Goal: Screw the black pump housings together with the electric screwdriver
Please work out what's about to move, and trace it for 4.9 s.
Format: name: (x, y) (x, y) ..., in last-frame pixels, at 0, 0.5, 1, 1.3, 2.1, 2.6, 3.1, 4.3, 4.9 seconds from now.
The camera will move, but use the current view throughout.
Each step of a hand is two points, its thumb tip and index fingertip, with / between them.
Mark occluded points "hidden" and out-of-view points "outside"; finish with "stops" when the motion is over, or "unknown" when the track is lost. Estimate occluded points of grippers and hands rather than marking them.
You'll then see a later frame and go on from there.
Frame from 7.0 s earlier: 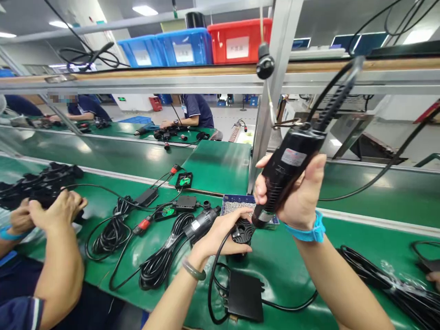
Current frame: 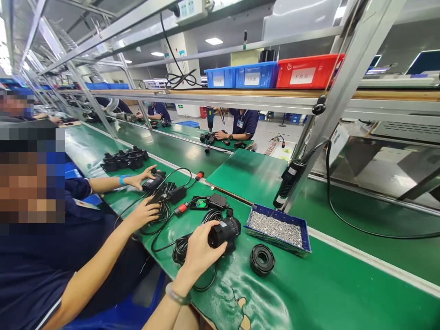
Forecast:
black pump housing: (224, 233) (266, 257) (268, 250) (267, 256) (270, 251) stops
left hand: (221, 242)/(219, 225) (271, 257)/(265, 240) (267, 227)/(264, 225) (265, 222)/(265, 224) (256, 244)/(258, 248) (263, 248)/(262, 240) (264, 258)/(266, 225) (269, 221)/(266, 220) (263, 230)/(264, 232)

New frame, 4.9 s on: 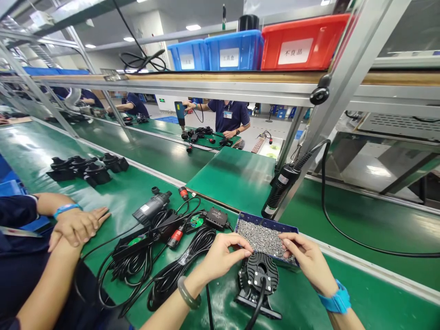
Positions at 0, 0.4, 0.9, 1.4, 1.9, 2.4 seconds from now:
black electric screwdriver: (280, 190) (280, 190) (280, 190) (280, 191) (388, 254) hidden
left hand: (250, 251)/(252, 253) (245, 307)/(253, 255) (262, 319)/(257, 264) (268, 326)/(257, 267) (273, 319)/(259, 267) (272, 319)/(260, 266)
right hand: (282, 239)/(278, 239) (273, 259)/(272, 262) (280, 279)/(270, 265) (271, 197)/(277, 185) (425, 265)/(333, 195) unknown

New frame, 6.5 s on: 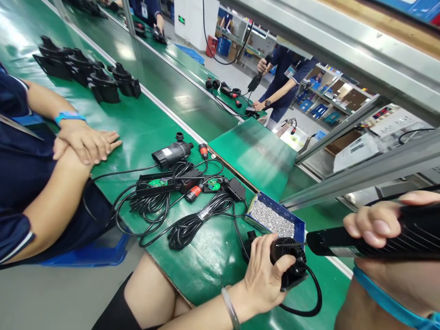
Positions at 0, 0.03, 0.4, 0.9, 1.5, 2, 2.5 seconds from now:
black electric screwdriver: (385, 237) (384, 238) (380, 236) (384, 236) outside hidden hidden
black pump housing: (286, 261) (287, 261) (287, 261) (286, 260) (284, 255) (281, 250) (284, 252)
left hand: (296, 277)/(294, 256) (295, 277)/(293, 257) (292, 276)/(293, 257) (293, 279)/(292, 256) (281, 270)/(312, 248) (285, 282)/(296, 243) (290, 291)/(299, 245)
right hand: outside/(410, 206) outside/(410, 206) outside/(395, 208) outside/(409, 189) unknown

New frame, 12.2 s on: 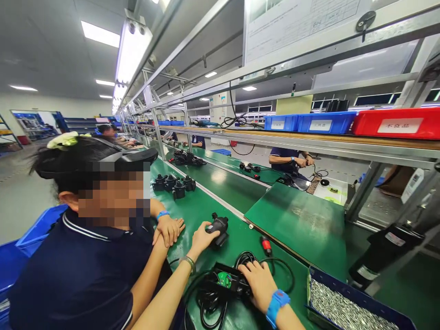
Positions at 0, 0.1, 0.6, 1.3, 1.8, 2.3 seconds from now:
black pump housing: (217, 230) (217, 227) outside outside outside outside
coiled black cable with controller box: (227, 284) (235, 296) stops
left hand: (217, 233)/(212, 225) (217, 229)/(210, 224) outside/(338, 309) outside (331, 310)/(327, 305) (331, 293)/(335, 300)
right hand: (249, 291)/(237, 267) (265, 301)/(246, 278) outside outside outside (378, 329)/outside

